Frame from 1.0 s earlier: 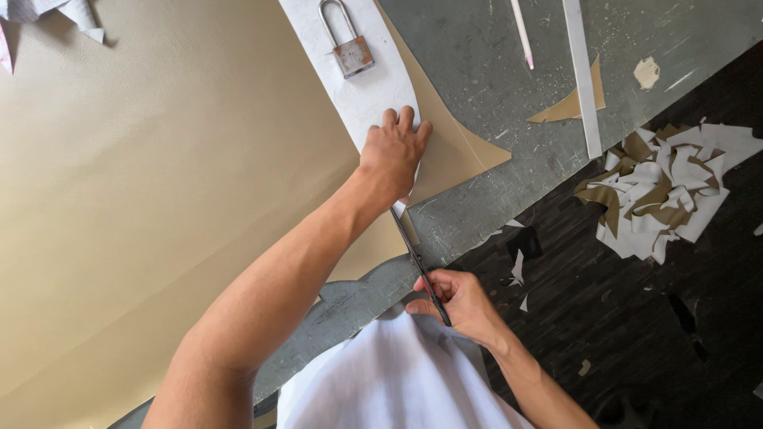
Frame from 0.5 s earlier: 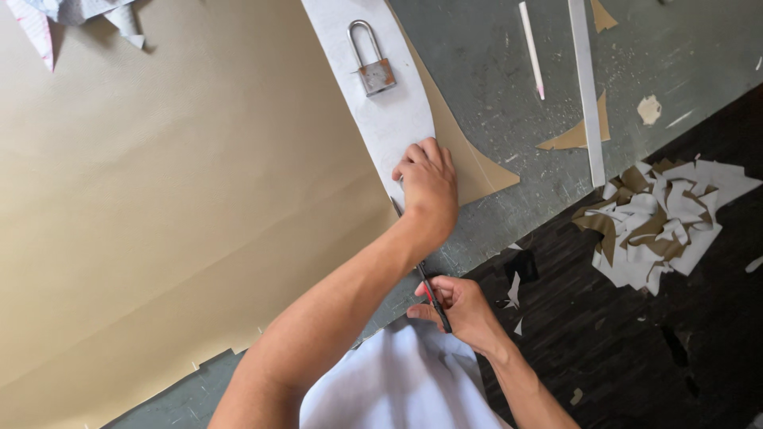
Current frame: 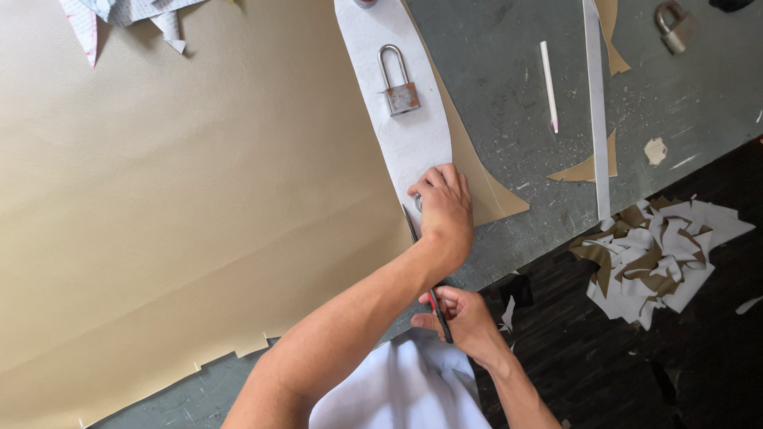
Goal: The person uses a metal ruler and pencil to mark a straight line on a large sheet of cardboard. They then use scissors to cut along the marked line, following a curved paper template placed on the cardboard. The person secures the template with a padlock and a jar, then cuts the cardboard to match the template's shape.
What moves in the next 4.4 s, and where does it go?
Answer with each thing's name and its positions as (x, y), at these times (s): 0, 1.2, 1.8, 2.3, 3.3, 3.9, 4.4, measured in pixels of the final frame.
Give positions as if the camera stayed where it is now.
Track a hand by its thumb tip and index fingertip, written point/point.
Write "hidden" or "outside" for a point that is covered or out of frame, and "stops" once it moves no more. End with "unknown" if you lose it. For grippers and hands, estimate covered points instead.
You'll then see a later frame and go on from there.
scissors with red and black handles: (432, 293) (418, 241) (419, 270) (418, 358) (397, 348) (406, 342) (416, 330)
left hand: (448, 222)/(440, 181) (448, 236)/(445, 194) (428, 235)/(448, 191) (437, 257)/(458, 207) (425, 267)/(455, 218) (426, 265)/(462, 226) (426, 264)/(455, 229)
right hand: (415, 319)/(422, 306) (428, 281)/(430, 289) (403, 316)/(417, 309) (402, 404)/(398, 388) (356, 376)/(371, 371) (369, 361)/(380, 360) (381, 352)/(394, 350)

